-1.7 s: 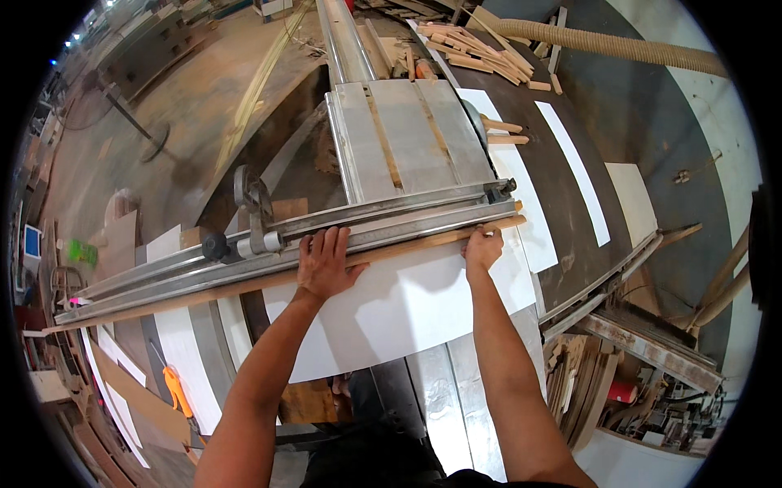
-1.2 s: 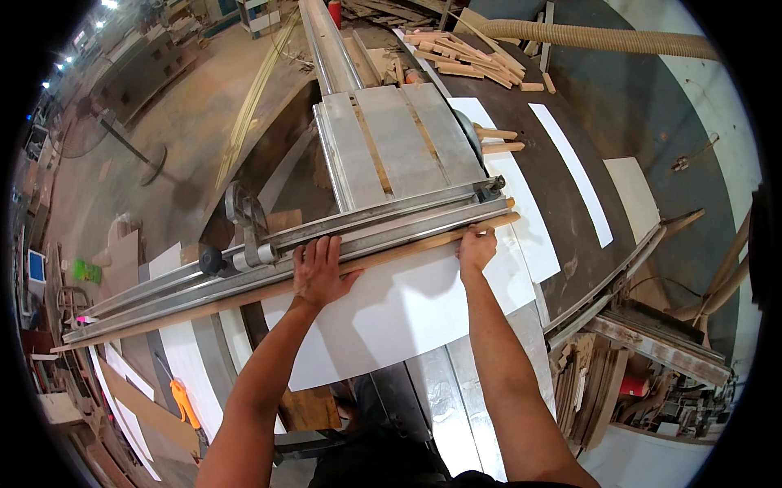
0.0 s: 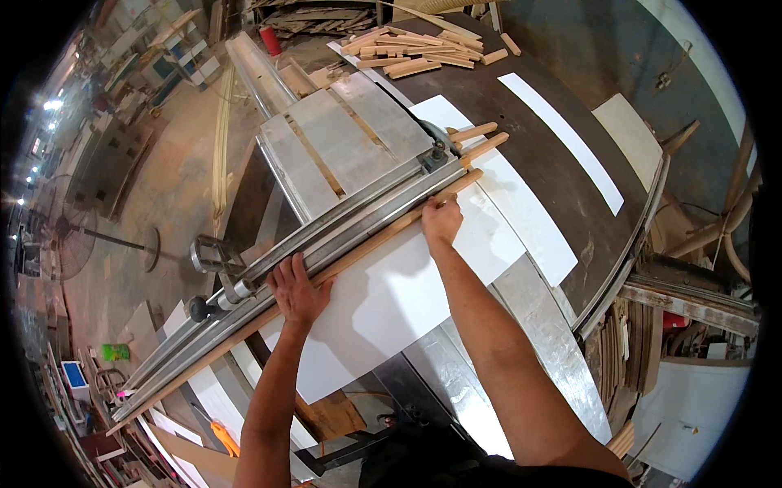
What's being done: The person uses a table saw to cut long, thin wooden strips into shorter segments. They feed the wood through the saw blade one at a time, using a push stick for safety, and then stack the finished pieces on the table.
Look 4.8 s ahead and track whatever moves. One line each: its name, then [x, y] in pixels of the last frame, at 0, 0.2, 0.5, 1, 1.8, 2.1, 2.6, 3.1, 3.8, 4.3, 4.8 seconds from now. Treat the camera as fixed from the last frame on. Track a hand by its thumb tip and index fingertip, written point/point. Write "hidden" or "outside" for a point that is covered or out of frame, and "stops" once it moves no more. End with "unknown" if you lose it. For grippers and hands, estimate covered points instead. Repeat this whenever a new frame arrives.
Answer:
long thin wooden strip: [293, 296] [294, 297] [294, 296] [292, 300] [273, 314] [269, 315] [269, 317] [249, 325] [234, 368] [241, 368] [229, 380]
sliding saw table with metal fence: [354, 217] [357, 218] [355, 218] [356, 219] [354, 219] [350, 219] [349, 223] [356, 224] [311, 267] stops
left hand: [328, 279]/[300, 254] [329, 279]/[300, 254] [327, 279]/[299, 255] [328, 282]/[301, 255] [328, 278]/[300, 258] [328, 275]/[298, 258] [332, 277]/[301, 260] [339, 268]/[313, 253] [333, 339]/[298, 326] [282, 422]/[265, 422] [270, 413]/[271, 413]
right hand: [432, 199]/[441, 201] [432, 199]/[440, 201] [430, 199]/[440, 201] [431, 199]/[439, 202] [425, 197]/[440, 194] [425, 195]/[441, 193] [431, 198]/[441, 198] [445, 199]/[448, 196] [474, 224]/[476, 227] [512, 244]/[521, 242] [544, 249]/[557, 243]

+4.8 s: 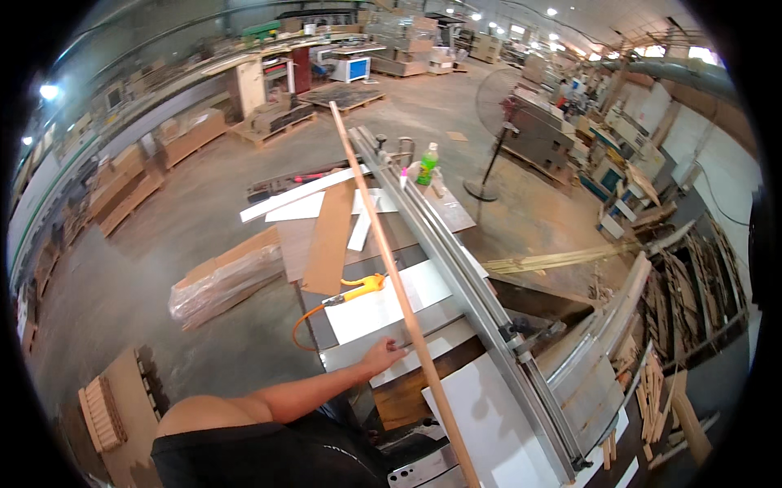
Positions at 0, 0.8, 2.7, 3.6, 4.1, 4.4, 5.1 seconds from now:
long thin wooden strip: [396, 281] [364, 279] hidden [434, 461] outside outside outside
left hand: [407, 349]/[397, 343] [382, 283]/[371, 295] unknown

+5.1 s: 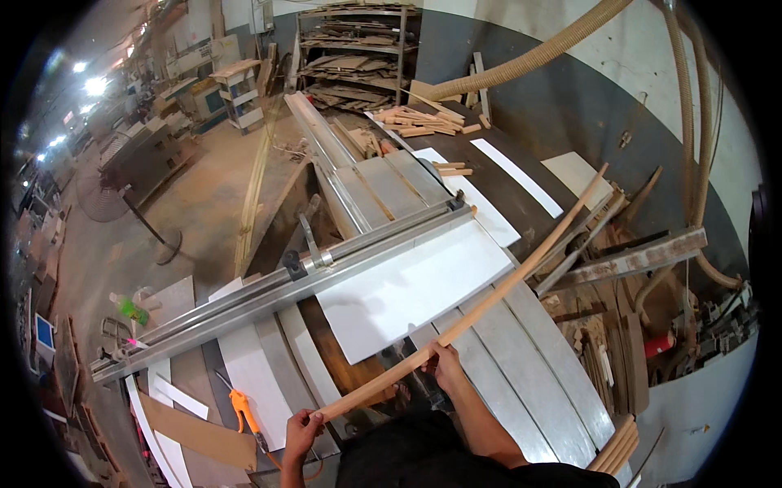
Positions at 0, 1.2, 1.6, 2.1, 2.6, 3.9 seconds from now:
long thin wooden strip: [479, 311] [468, 256] [466, 240] [472, 237] [465, 238] [455, 233]
metal flip stop: [309, 238] [309, 238] [299, 247] [302, 246] [315, 292] [316, 294]
left hand: [320, 414]/[322, 419] [345, 316]/[330, 321] [302, 224]/[278, 224] [311, 261]/[300, 260] [338, 317]/[323, 312] [378, 282]/[376, 268]
right hand: [435, 340]/[432, 346] [441, 270]/[472, 266] [434, 254]/[462, 251] [434, 251]/[464, 250] [434, 248]/[448, 253] [438, 250]/[459, 240]

